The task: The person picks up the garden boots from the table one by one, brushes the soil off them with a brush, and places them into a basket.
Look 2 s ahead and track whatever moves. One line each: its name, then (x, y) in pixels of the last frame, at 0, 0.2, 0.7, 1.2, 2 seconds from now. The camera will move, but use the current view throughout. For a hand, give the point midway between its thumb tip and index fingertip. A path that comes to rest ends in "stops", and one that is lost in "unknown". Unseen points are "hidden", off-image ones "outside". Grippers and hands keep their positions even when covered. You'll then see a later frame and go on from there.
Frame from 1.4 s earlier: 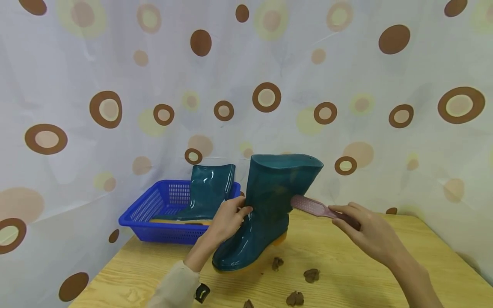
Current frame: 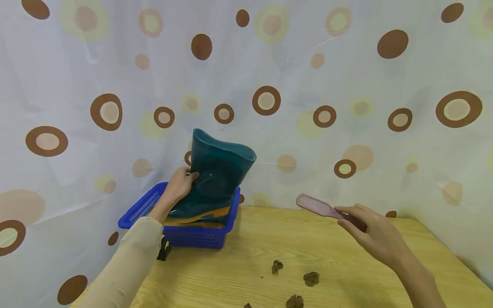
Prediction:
teal rubber boot with yellow sole: hidden (209, 182) (206, 184) (206, 188) (204, 192)

